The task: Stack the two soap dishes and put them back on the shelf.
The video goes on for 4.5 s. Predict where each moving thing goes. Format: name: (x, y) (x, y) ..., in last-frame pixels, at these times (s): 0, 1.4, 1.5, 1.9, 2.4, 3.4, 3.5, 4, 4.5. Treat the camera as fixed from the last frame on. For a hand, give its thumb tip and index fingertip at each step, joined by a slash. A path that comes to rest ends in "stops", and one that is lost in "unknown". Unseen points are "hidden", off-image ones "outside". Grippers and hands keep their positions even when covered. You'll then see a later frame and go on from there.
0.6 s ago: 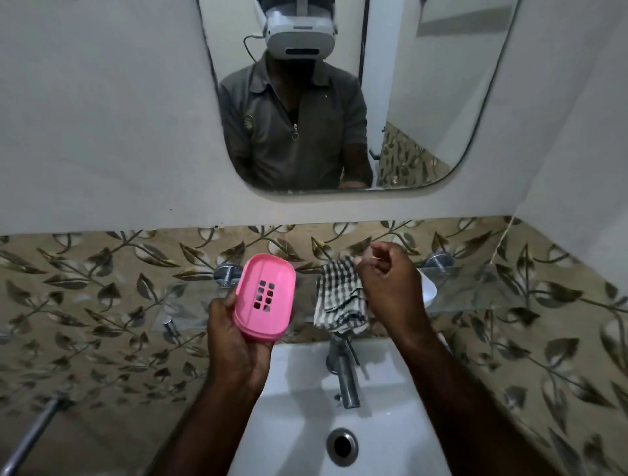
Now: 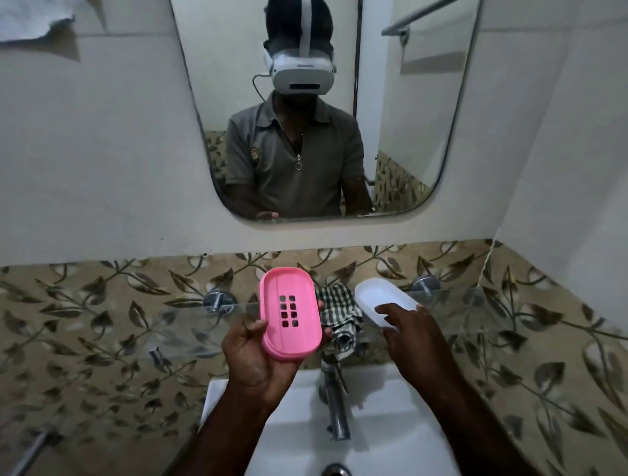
pink slotted soap dish base: (289, 312) (232, 315) (227, 315) (230, 314) (226, 310) hidden hidden (247, 345) (247, 345)
white soap dish lid with pink floral print: (384, 300) (237, 336) (230, 338) (231, 329) (232, 331) (246, 310) stops
black and white checkered cloth: (339, 316) (339, 316) (339, 316) (339, 316) (339, 316) (339, 316) (339, 316) (328, 313) (326, 315)
left hand: (273, 319)/(300, 285) (224, 334)/(245, 321) (213, 328)/(243, 311) (221, 335)/(224, 317) (207, 328)/(243, 310) (220, 315)/(235, 299) (221, 316)/(234, 299) (266, 327)/(273, 315) (303, 341)/(313, 330)
right hand: (387, 333)/(375, 309) (228, 352)/(266, 300) (211, 362)/(258, 301) (213, 347)/(256, 292) (216, 358)/(249, 303) (218, 330)/(255, 303) (218, 331)/(256, 301) (323, 319)/(327, 315) (313, 360)/(315, 336)

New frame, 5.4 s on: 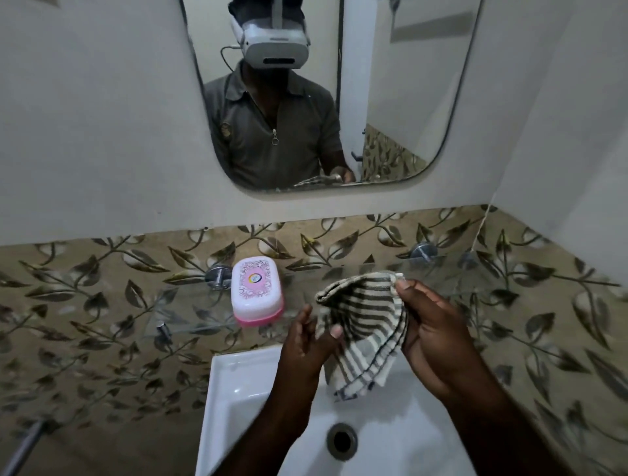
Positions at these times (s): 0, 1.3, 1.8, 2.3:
black and white checkered cloth: (363, 329) (424, 364) (418, 390) (417, 343)
left hand: (348, 334)/(319, 304) (386, 349)/(392, 346) (397, 383)/(393, 355) (408, 365)/(390, 337)
right hand: (399, 282)/(376, 277) (450, 332)/(426, 322) (426, 386)/(423, 376) (426, 339)/(434, 327)

